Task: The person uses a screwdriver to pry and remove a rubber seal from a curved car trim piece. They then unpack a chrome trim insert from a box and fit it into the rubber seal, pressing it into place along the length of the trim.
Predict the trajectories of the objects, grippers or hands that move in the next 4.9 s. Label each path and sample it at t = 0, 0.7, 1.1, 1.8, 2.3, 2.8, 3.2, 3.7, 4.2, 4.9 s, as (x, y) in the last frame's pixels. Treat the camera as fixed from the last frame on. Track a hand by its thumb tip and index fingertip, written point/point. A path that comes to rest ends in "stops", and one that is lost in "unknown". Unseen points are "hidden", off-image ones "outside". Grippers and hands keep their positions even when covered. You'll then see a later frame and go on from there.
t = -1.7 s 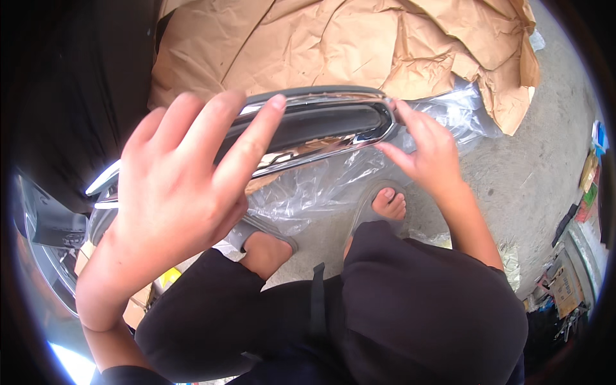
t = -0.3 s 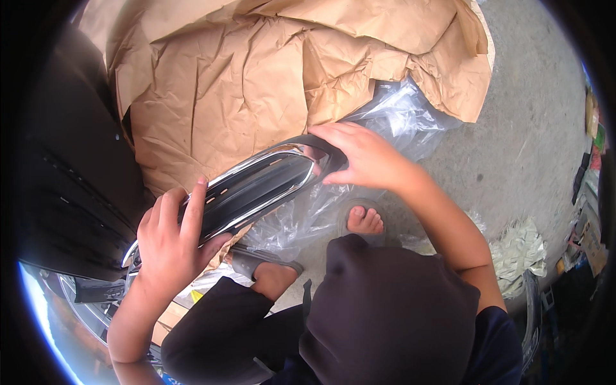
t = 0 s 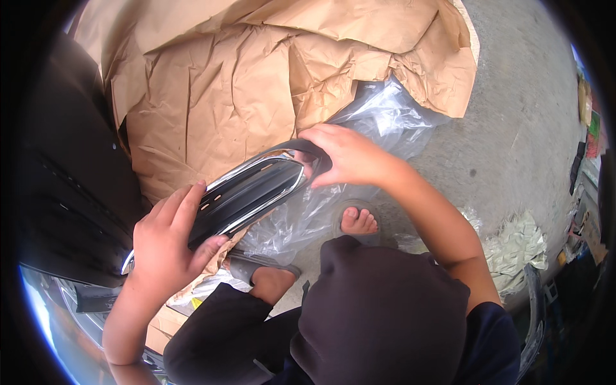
curved black car trim piece: (219, 206) (217, 224) (224, 234) (222, 232) (200, 210) (181, 222) (193, 216) (212, 238) (204, 251) (202, 261)
U-shaped chrome trim insert: (234, 196) (233, 216) (238, 224) (237, 226) (225, 197) (213, 190) (213, 203) (226, 227) (229, 259) (212, 276)
left hand: (221, 237)/(202, 183) (230, 208)/(219, 212) (241, 219)/(219, 220) (229, 206)/(221, 219) (249, 234)/(258, 212) (245, 215)/(257, 189) (277, 247)/(284, 226) (249, 190)/(277, 177) (242, 182)/(276, 176) (233, 179)/(262, 174)
right hand: (317, 185)/(299, 137) (318, 191)/(303, 137) (306, 190)/(308, 142) (312, 177)/(322, 141) (341, 127)/(332, 135) (344, 121)/(329, 132) (321, 150)/(325, 122) (314, 128)/(305, 111) (270, 217)/(238, 110) (270, 241)/(235, 159)

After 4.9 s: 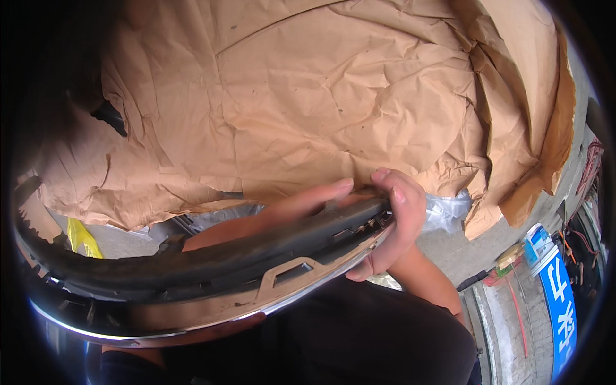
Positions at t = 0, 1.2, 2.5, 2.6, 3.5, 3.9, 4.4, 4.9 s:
curved black car trim piece: (183, 269) (156, 233) (130, 260) (131, 262) (105, 257) (89, 219) (79, 236) (64, 243)
U-shaped chrome trim insert: (212, 308) (214, 217) (207, 257) (205, 259) (161, 265) (164, 230) (157, 251) (129, 249)
left hand: (314, 167)/(362, 198) (378, 157)/(395, 284) (146, 190)/(164, 234) (148, 187)/(159, 238) (128, 157)/(143, 193) (120, 212)/(134, 163) (109, 229)/(105, 170) (104, 216)/(79, 193)
right hand: (334, 285)/(394, 183) (390, 219)/(391, 195) (368, 240)/(400, 200) (332, 246)/(352, 217) (305, 252)/(287, 227) (226, 259)/(155, 232) (224, 275)/(159, 259) (217, 290)/(146, 286)

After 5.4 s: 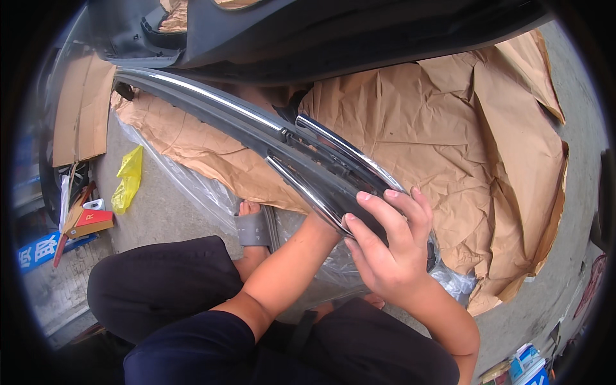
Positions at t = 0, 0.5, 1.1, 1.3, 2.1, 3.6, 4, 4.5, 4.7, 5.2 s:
curved black car trim piece: (281, 146) (281, 139) (277, 135) (277, 136) (278, 143) (259, 144) (282, 145) (350, 195) (364, 203) (369, 211)
U-shaped chrome trim insert: (348, 183) (352, 176) (348, 174) (348, 176) (351, 193) (316, 179) (338, 190) (372, 215) (383, 222) (381, 225)
left hand: (322, 170)/(356, 158) (311, 164)/(366, 157) (339, 176)/(350, 147) (334, 175)/(348, 147) (329, 183)/(336, 158) (326, 208)/(329, 175) (292, 194)/(320, 163) (361, 153)/(389, 186) (389, 151)/(396, 205) (390, 168)/(389, 218)
right hand: (357, 242)/(352, 220) (367, 231)/(361, 207) (363, 227)/(356, 205) (367, 230)/(355, 203) (382, 192)/(389, 179) (323, 180)/(347, 176) (368, 173)/(365, 154) (435, 227)/(416, 245) (430, 226)/(410, 239) (416, 222)/(402, 243)

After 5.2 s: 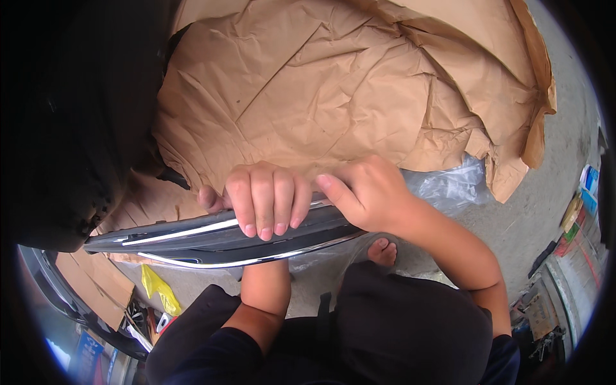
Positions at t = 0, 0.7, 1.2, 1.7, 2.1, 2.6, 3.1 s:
curved black car trim piece: (231, 239) (258, 220) (264, 211) (255, 263) (265, 271) (278, 270) (274, 290)
U-shaped chrome trim insert: (260, 236) (284, 216) (291, 207) (283, 253) (290, 262) (302, 261) (297, 284)
left hand: (199, 193)/(245, 237) (296, 205)/(297, 213) (355, 210)/(359, 165) (356, 256)/(380, 216) (379, 263)/(379, 224) (394, 252)/(378, 223) (392, 274)/(380, 230)
right hand: (316, 180)/(339, 198) (393, 200)/(411, 181) (370, 204)/(395, 189) (376, 240)/(402, 201) (370, 235)/(401, 196) (379, 232)/(411, 201) (390, 251)/(380, 227)

